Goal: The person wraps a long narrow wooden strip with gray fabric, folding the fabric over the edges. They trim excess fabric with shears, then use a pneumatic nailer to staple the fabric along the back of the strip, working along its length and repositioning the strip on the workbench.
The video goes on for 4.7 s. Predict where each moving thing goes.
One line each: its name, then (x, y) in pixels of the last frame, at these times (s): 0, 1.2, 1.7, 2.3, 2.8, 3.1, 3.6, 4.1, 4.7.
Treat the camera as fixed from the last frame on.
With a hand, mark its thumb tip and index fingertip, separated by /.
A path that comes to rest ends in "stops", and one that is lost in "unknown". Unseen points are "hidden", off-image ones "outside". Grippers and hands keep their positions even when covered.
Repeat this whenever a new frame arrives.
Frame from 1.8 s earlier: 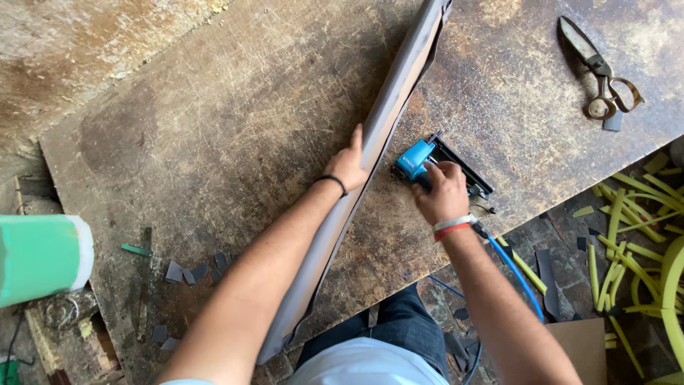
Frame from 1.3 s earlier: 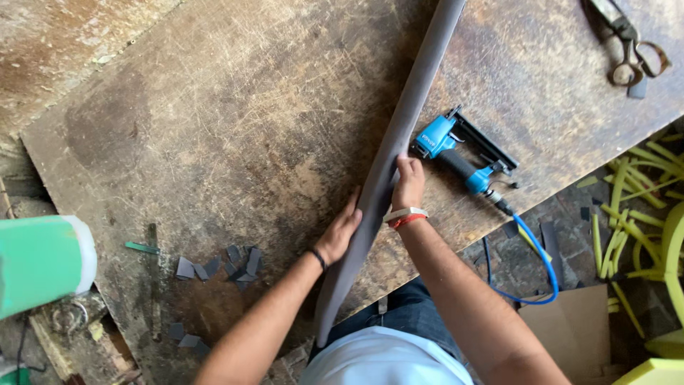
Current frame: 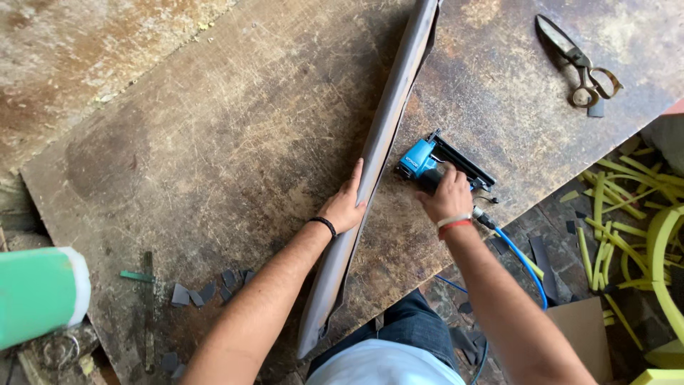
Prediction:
long wooden strip wrapped in gray fabric: (373, 160) (369, 161) (369, 164) (366, 190) (372, 198) (368, 199) (375, 169) (366, 163) (368, 171)
blue pneumatic staple gun with air hose: (440, 171) (396, 212) (434, 185) (447, 195) (447, 195) (447, 195) (447, 195) (441, 178) (394, 225)
left hand: (365, 203)/(356, 157) (360, 212)/(349, 155) (366, 208)/(350, 159) (342, 285)/(332, 246) (334, 306)/(329, 266) (353, 284)/(339, 242) (359, 237)/(344, 204) (343, 236)/(332, 197) (349, 238)/(337, 201)
right hand: (421, 194)/(442, 164) (386, 220)/(395, 225) (416, 200)/(425, 172) (368, 232)/(362, 245) (382, 230)/(373, 237) (377, 233)/(370, 239) (367, 223)/(361, 226) (426, 202)/(442, 166) (393, 228)/(401, 227)

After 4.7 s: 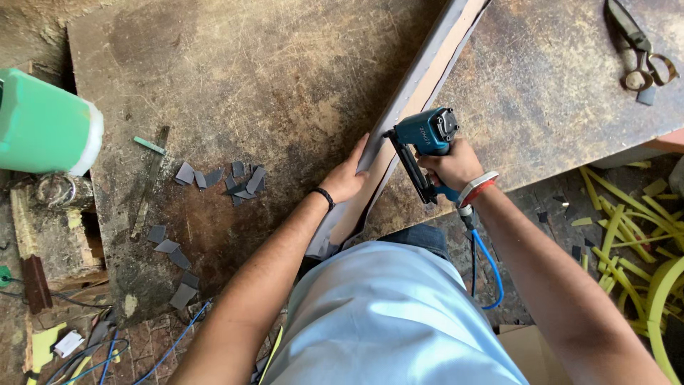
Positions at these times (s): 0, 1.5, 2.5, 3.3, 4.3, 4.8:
long wooden strip wrapped in gray fabric: (406, 107) (406, 126) (420, 62) (405, 96) (362, 157) (369, 156)
blue pneumatic staple gun with air hose: (424, 150) (370, 239) (502, 135) stops
left hand: (367, 174)/(365, 133) (337, 249)/(337, 197) (294, 229)/(297, 189) (335, 208)/(331, 197) (360, 186)/(348, 143) (408, 119)/(384, 75)
right hand: (418, 163)/(426, 165) (374, 254)/(394, 248) (428, 91)/(407, 69) (379, 59)/(399, 54) (408, 111)/(406, 120) (415, 60)/(407, 73)

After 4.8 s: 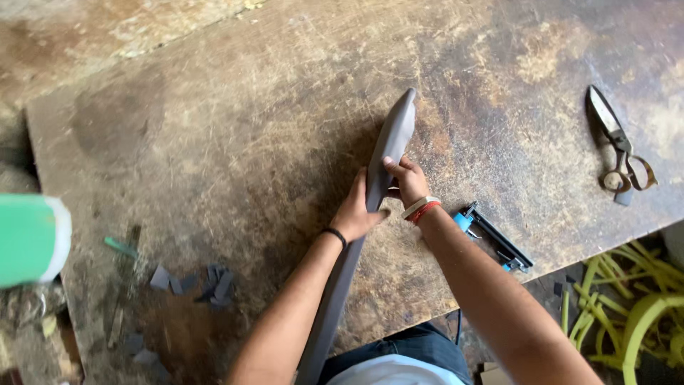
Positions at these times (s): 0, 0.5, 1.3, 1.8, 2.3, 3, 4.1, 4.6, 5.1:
long wooden strip wrapped in gray fabric: (348, 251) (354, 229) (343, 243) (344, 243) (342, 244) (340, 249) (329, 252) (325, 258) (325, 258)
blue pneumatic staple gun with air hose: (489, 240) (489, 240) (489, 240) (470, 214) (430, 128) (409, 161) (466, 165) (460, 169) (460, 169)
left hand: (387, 215)/(361, 167) (380, 167)/(373, 142) (379, 155)/(371, 112) (379, 152)/(372, 110) (376, 156)/(370, 114) (373, 164)/(368, 114) (356, 160)/(339, 129) (406, 292)/(414, 279) (437, 384)/(434, 362)
right hand: (393, 152)/(385, 157) (416, 119)/(405, 120) (408, 191)/(417, 191) (454, 228)/(470, 213) (422, 136)/(429, 138) (408, 170)/(417, 171) (452, 183)/(461, 153) outside/(460, 382) outside

